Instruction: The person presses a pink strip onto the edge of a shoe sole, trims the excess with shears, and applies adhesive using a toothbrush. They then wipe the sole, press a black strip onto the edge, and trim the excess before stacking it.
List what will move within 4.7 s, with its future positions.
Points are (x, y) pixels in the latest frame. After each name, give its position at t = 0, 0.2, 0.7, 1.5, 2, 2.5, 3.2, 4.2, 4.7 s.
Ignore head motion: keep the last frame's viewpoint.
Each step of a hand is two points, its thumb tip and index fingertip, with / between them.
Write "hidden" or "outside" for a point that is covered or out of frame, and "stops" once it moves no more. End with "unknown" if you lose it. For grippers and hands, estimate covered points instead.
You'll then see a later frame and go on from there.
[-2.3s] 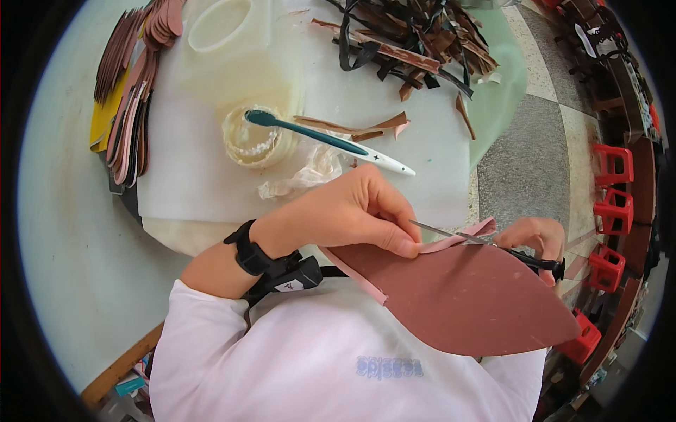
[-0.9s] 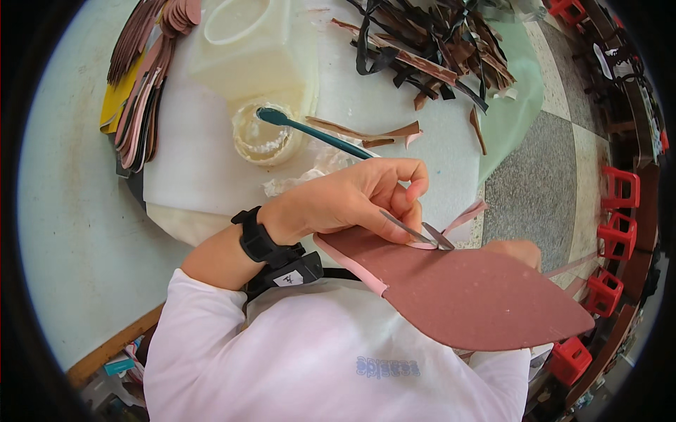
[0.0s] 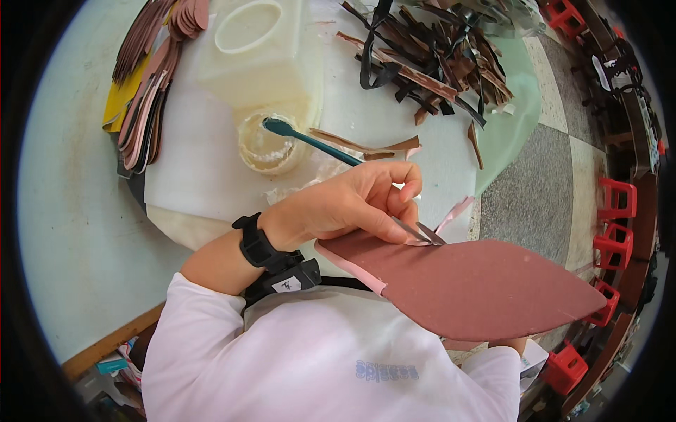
pink-brown shoe sole with pink edge strip: (465, 285) (467, 278) (477, 274) (470, 251) (473, 257) (480, 245) (411, 284) (346, 217) (312, 203)
black-handled shears: (437, 242) (433, 233) (468, 150) (444, 130) stops
short pink strip offcut: (453, 214) (424, 197) (427, 168) stops
left hand: (401, 244)/(398, 199) (403, 241)/(398, 199) (412, 249)/(425, 228) (414, 236)/(428, 223) (411, 243)/(427, 231) (410, 256)/(424, 248) (319, 307)/(322, 308) (259, 247)/(254, 240) (250, 237)/(251, 231)
right hand: (459, 266)/(456, 239) (455, 251)/(459, 227) (482, 215)/(488, 191) (493, 242)/(455, 213) (471, 262)/(442, 234) (512, 297)/(506, 246) (370, 313)/(378, 301) (309, 255)/(309, 236) (283, 250)/(281, 226)

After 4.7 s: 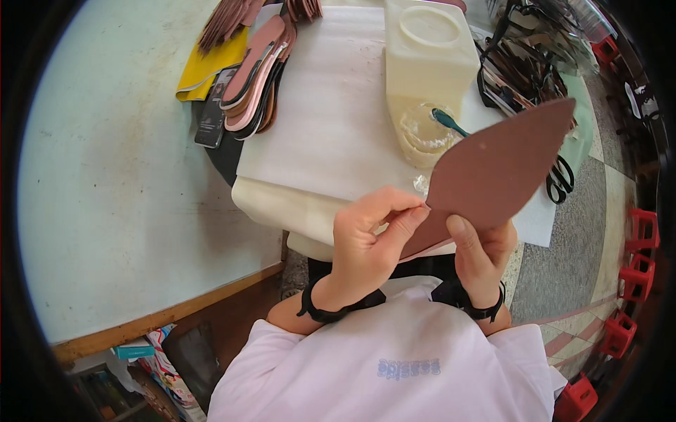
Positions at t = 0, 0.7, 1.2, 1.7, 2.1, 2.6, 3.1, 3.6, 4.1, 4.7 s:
pink-brown shoe sole with pink edge strip: (477, 185) (438, 167) (425, 149) (424, 112) (240, 57) (243, 62) (251, 53) (253, 54) (255, 53) (257, 51)
left hand: (420, 210)/(423, 205) (412, 194)/(416, 199) (400, 199)/(404, 199) (374, 204)/(378, 211) (226, 92)/(237, 95) (206, 87)/(224, 88) (219, 97)/(216, 86) (227, 96)/(207, 92) (255, 85)/(237, 76) (257, 95)/(236, 88)
right hand: (457, 222)/(464, 198) (470, 209)/(450, 204) (441, 197)/(431, 189) (442, 181)/(425, 165) (440, 210)/(438, 211) (437, 205)/(433, 208) (434, 204)/(431, 205) (432, 202)/(429, 203) (428, 202)/(426, 201) (427, 206)/(426, 205)

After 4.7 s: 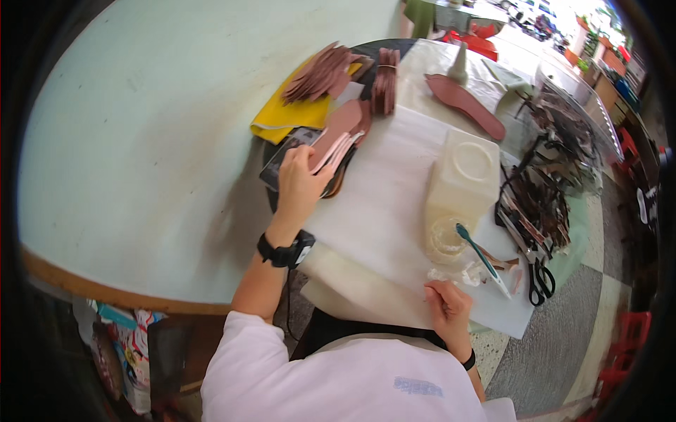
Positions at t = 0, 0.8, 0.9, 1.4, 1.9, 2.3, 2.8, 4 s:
plain pink-brown shoe sole: (467, 104) (467, 104) (467, 104) (463, 108) (482, 103) (526, 81) (448, 331) (399, 218)
left hand: (326, 168)/(312, 155) (355, 273)/(352, 264) (355, 273)/(353, 266) (352, 279)/(349, 274) (355, 266)/(353, 263) (358, 260)/(356, 254) (393, 343)/(421, 284) (404, 289)/(402, 236)
right hand: (429, 291)/(429, 290) (519, 152)/(521, 154) (506, 138)/(514, 138) (483, 139)/(496, 132) (506, 118)/(507, 118) (558, 115)/(556, 105) (514, 338)/(516, 330) (496, 296)/(497, 268)

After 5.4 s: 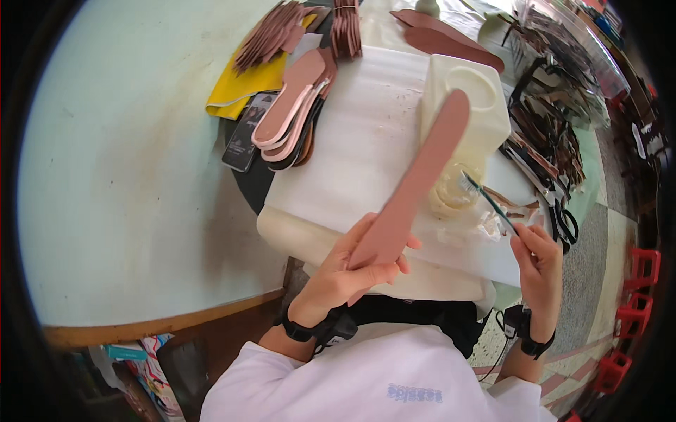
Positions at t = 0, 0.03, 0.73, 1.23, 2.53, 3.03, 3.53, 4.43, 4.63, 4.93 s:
teal and white toothbrush: (499, 211) (498, 212) (513, 239) (525, 227) (524, 257) (543, 266) (506, 301) (504, 285) (534, 273) (538, 271)
plain pink-brown shoe sole: (414, 188) (416, 192) (449, 208) (452, 210) (442, 256) (438, 276) (435, 285) (443, 285) (442, 281) (438, 277)
left hand: (395, 264)/(402, 217) (396, 266)/(404, 218) (425, 271)/(424, 235) (429, 269)/(427, 236) (423, 296)/(428, 278) (418, 306)/(424, 295) (418, 300)/(431, 298) (425, 303)/(438, 305) (416, 306)/(429, 297) (405, 308)/(415, 297)
right hand: (515, 240)/(515, 224) (514, 240)/(513, 225) (523, 268)/(527, 242) (536, 258)/(542, 234) (541, 274)/(544, 256) (551, 285)/(554, 266) (516, 308)/(520, 295) (518, 299)/(520, 284) (537, 293)/(544, 277) (545, 291)/(549, 274)

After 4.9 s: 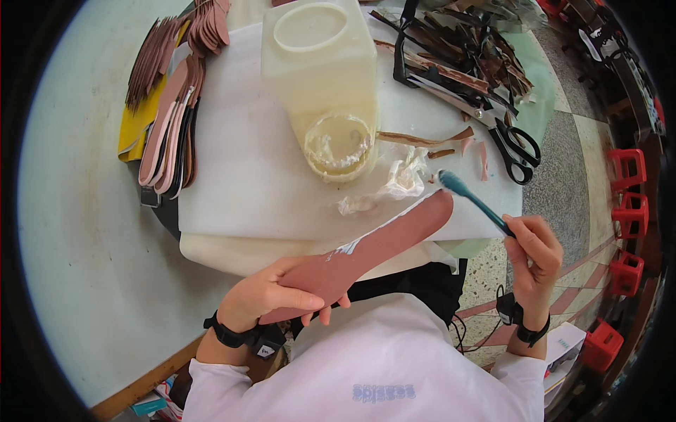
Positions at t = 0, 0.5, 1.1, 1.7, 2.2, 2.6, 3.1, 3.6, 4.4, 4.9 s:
teal and white toothbrush: (493, 217) (491, 217) (495, 208) (482, 213) (473, 259) (483, 256) (477, 258) (493, 237) (519, 227) (517, 228)
plain pink-brown shoe sole: (359, 256) (348, 253) (345, 244) (365, 227) (397, 205) (404, 209) (407, 214) (412, 218) (405, 210) (405, 212)
left hand: (322, 305)/(344, 283) (315, 304)/(333, 275) (302, 305)/(326, 279) (327, 280)/(356, 253) (361, 253)/(388, 235) (367, 260)/(395, 239) (365, 267)/(394, 248) (362, 268)/(390, 249) (346, 268)/(377, 246) (348, 268)/(377, 246)
right hand: (511, 238)/(510, 217) (513, 233)/(508, 215) (507, 230)/(502, 213) (473, 251)/(474, 227) (476, 264)/(478, 246) (487, 257)/(490, 238) (482, 257)/(484, 240) (491, 246)/(494, 230) (511, 236)/(519, 218) (507, 235)/(516, 219)

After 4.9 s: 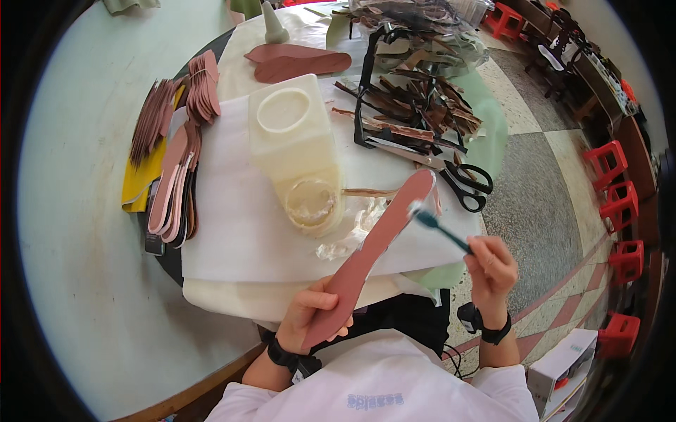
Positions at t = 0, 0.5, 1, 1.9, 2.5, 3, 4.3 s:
teal and white toothbrush: (462, 245) (449, 273) (370, 202) (363, 200) stops
plain pink-brown shoe sole: (372, 251) (362, 252) (236, 253) (301, 266) (358, 239) (359, 223) (375, 231)
crumpled white tissue: (354, 232) (354, 232) (354, 232) (360, 244) (363, 299) (345, 276) (356, 256)
left hand: (328, 300)/(353, 282) (320, 301)/(348, 277) (235, 308)/(247, 291) (290, 319)/(293, 289) (346, 291)/(340, 281) (348, 293)/(345, 272) (361, 291)/(356, 285)
right hand: (466, 256)/(468, 240) (459, 276)/(458, 261) (405, 206)/(393, 192) (399, 247)/(390, 234) (394, 302)/(395, 297) (360, 283)/(354, 268) (374, 272)/(366, 254)

